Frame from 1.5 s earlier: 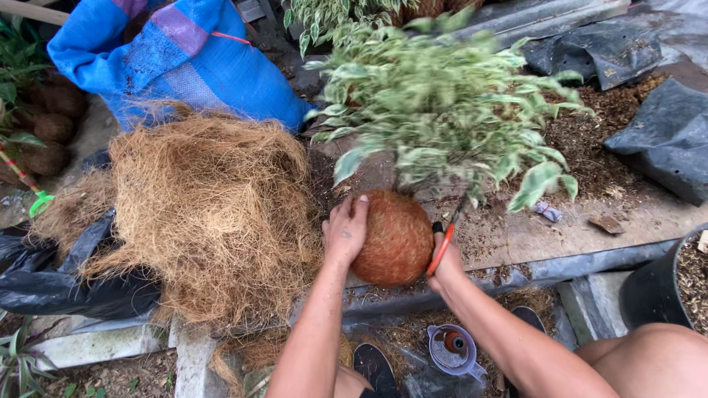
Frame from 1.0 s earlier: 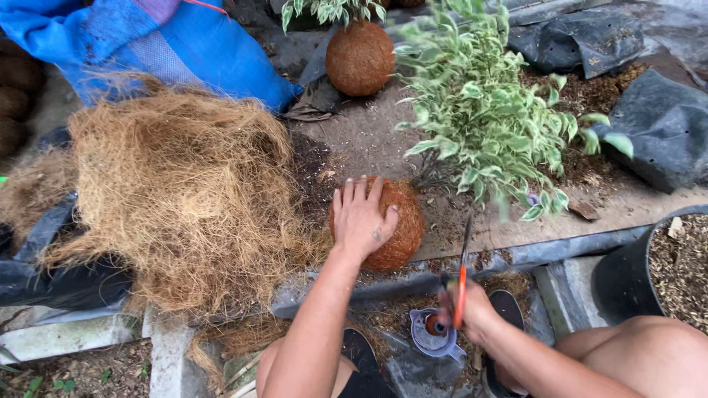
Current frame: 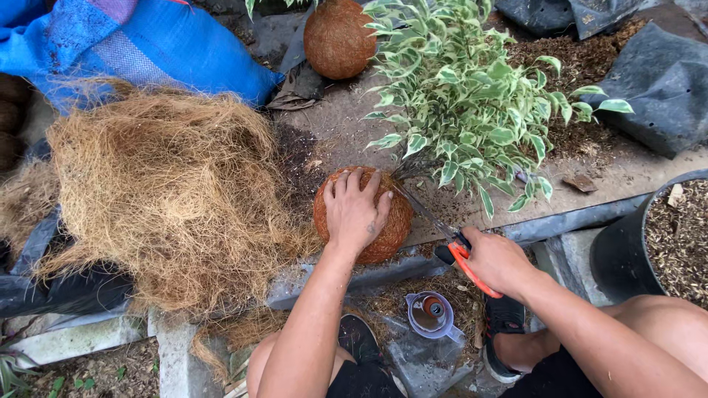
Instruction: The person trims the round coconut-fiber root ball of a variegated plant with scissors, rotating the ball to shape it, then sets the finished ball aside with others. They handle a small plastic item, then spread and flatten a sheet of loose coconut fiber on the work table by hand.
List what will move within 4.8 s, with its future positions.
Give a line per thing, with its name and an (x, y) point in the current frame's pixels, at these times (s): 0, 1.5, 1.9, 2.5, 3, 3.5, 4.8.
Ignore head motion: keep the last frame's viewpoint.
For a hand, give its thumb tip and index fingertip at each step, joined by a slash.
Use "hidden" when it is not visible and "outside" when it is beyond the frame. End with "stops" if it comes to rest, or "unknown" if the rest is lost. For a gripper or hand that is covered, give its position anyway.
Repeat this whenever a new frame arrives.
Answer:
variegated plant with coconut-fiber root ball: (367, 214) (368, 216) (371, 217) (368, 213) (364, 216) (377, 215) (384, 226)
scissors with orange and blue handles: (450, 242) (445, 236) (449, 240) (441, 265) (409, 240) (443, 256) (472, 252)
left hand: (387, 195)/(375, 171) (390, 197)/(372, 170) (396, 210)/(376, 176) (351, 171)/(356, 154) (339, 182)/(328, 171) (379, 202)/(338, 169) (399, 223)/(368, 185)
right hand: (460, 256)/(470, 243) (447, 247)/(465, 239) (449, 250)/(473, 240) (440, 271)/(453, 262) (398, 246)/(410, 232) (436, 268)/(445, 261) (477, 274)/(478, 262)

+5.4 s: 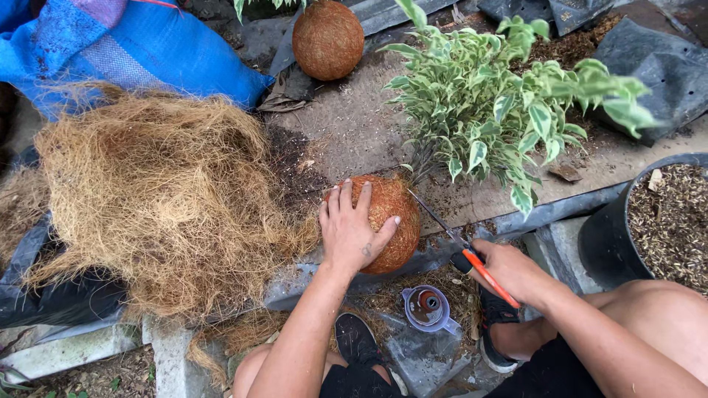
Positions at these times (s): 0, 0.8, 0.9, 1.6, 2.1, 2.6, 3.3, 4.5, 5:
variegated plant with coconut-fiber root ball: (378, 222) (381, 226) (381, 225) (381, 226) (381, 225) (373, 220) (356, 223) (366, 222) (346, 234)
scissors with orange and blue handles: (465, 250) (464, 254) (467, 255) (466, 248) (477, 251) (481, 267) (516, 192) stops
left hand: (396, 222)/(364, 184) (406, 227)/(374, 188) (407, 227)/(375, 189) (410, 228)/(377, 190) (410, 226)/(376, 189) (375, 210)/(345, 180) (341, 216)/(315, 191) (339, 213)/(332, 188) (309, 203)/(306, 201)
right hand: (472, 273)/(477, 257) (474, 266)/(483, 262) (474, 272)/(485, 264) (471, 266)/(484, 258) (472, 259)/(473, 282) (482, 276)/(492, 259) (455, 186)/(465, 164) (398, 175)/(382, 180) (360, 199)/(357, 186)

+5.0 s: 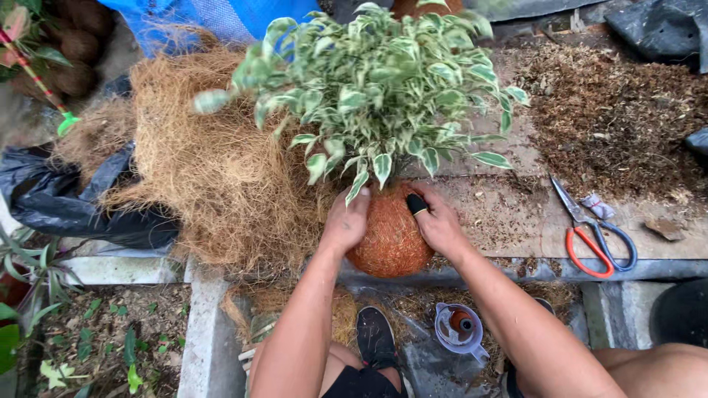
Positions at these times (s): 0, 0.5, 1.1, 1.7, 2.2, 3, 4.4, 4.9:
variegated plant with coconut-fiber root ball: (389, 229) (392, 222) (455, 187) (520, 150) (466, 162) (470, 175) (467, 161) (456, 171)
left hand: (361, 190)/(357, 186) (335, 201)/(348, 210) (365, 159)/(422, 150) (384, 142)/(427, 123) (365, 156)/(416, 140) (377, 156)/(410, 140) (374, 150)/(425, 131) (381, 157)/(423, 129)
right hand: (414, 198)/(412, 184) (442, 195)/(423, 192) (537, 126)/(491, 133) (637, 117)/(575, 102) (581, 108)/(513, 117) (555, 130)/(512, 129) (569, 124)/(524, 128) (528, 170)/(557, 111)

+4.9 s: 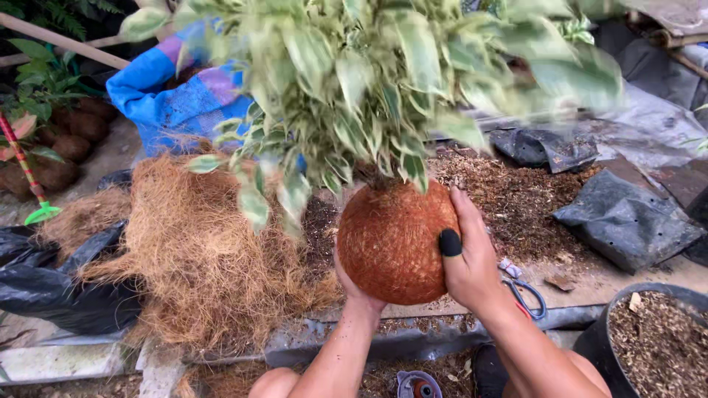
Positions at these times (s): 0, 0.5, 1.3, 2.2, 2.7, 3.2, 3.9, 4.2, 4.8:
variegated plant with coconut-fiber root ball: (398, 241) (425, 239) (421, 252) (385, 272) (403, 268) (416, 275) (414, 219) (410, 237) (408, 237)
left hand: (340, 233)/(372, 211) (336, 221)/(368, 226) (341, 224)/(361, 229) (328, 240)/(334, 224) (326, 234)/(361, 230) (361, 229)/(375, 217) (334, 227)/(374, 208) (333, 220)/(371, 206) (320, 205)/(352, 209)
right hand: (446, 234)/(458, 195) (489, 204)/(456, 196) (481, 226)/(468, 205) (416, 253)/(426, 227) (454, 227)/(435, 213) (479, 244)/(449, 228) (504, 226)/(474, 195) (493, 196)/(449, 192) (491, 227)/(447, 211)

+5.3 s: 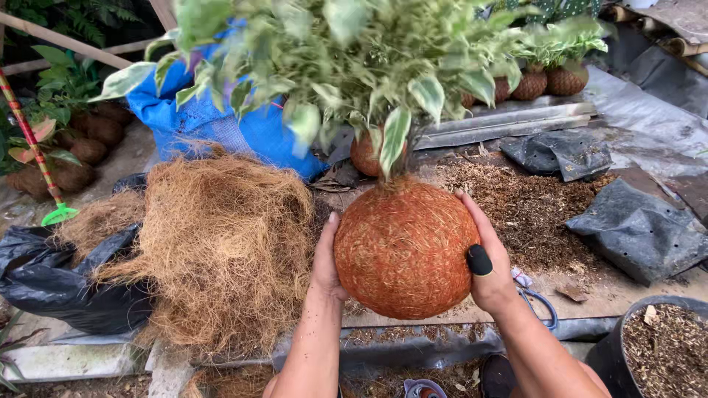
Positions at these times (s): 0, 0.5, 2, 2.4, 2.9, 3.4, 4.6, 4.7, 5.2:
variegated plant with coconut-fiber root ball: (406, 248) (429, 262) (431, 274) (440, 207) (427, 217) (420, 224) (420, 260) (422, 261) (434, 271)
left hand: (333, 215)/(365, 216) (356, 223)/(393, 230) (314, 211)/(341, 185) (362, 252)/(372, 214) (348, 236)/(386, 206) (300, 231)/(336, 190) (335, 247)/(384, 231) (334, 240)/(383, 224) (356, 242)/(366, 221)
right hand: (473, 250)/(465, 199) (487, 247)/(468, 203) (470, 252)/(441, 243) (507, 218)/(467, 194) (509, 222)/(469, 185) (511, 210)/(457, 200) (509, 231)/(467, 209) (509, 235)/(467, 213) (501, 242)/(473, 216)

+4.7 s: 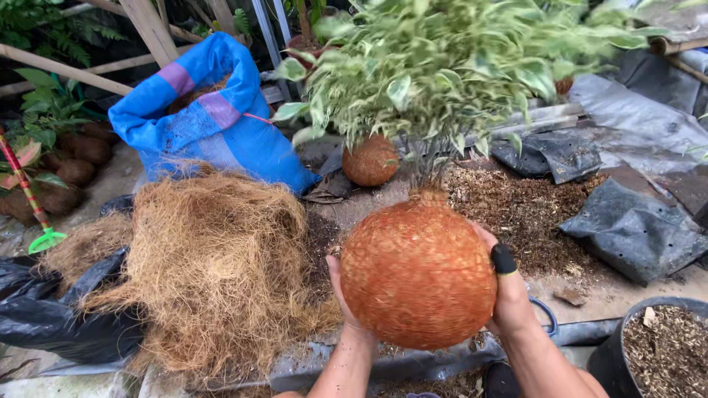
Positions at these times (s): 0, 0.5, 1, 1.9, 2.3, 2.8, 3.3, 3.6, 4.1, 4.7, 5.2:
variegated plant with coconut-fiber root ball: (418, 272) (430, 282) (444, 299) (441, 296) (450, 304) (440, 310) (437, 308) (430, 306) (428, 315) (431, 307) (432, 319)
left hand: (328, 255)/(377, 235) (350, 257)/(360, 233) (397, 289)/(377, 243) (352, 268)/(403, 264) (365, 266)/(405, 262) (368, 267)/(386, 241) (371, 266)/(383, 245) (363, 262)/(389, 252) (342, 262)/(379, 238) (352, 259)/(388, 256) (353, 270)/(389, 252)
right hand: (503, 244)/(461, 221) (496, 251)/(467, 224) (475, 259)/(454, 233) (516, 226)/(475, 217) (520, 268)/(481, 233) (497, 287)/(464, 237) (505, 299)/(474, 244) (489, 317)/(465, 256) (506, 269)/(459, 270) (513, 268)/(468, 237) (503, 294)/(462, 244)

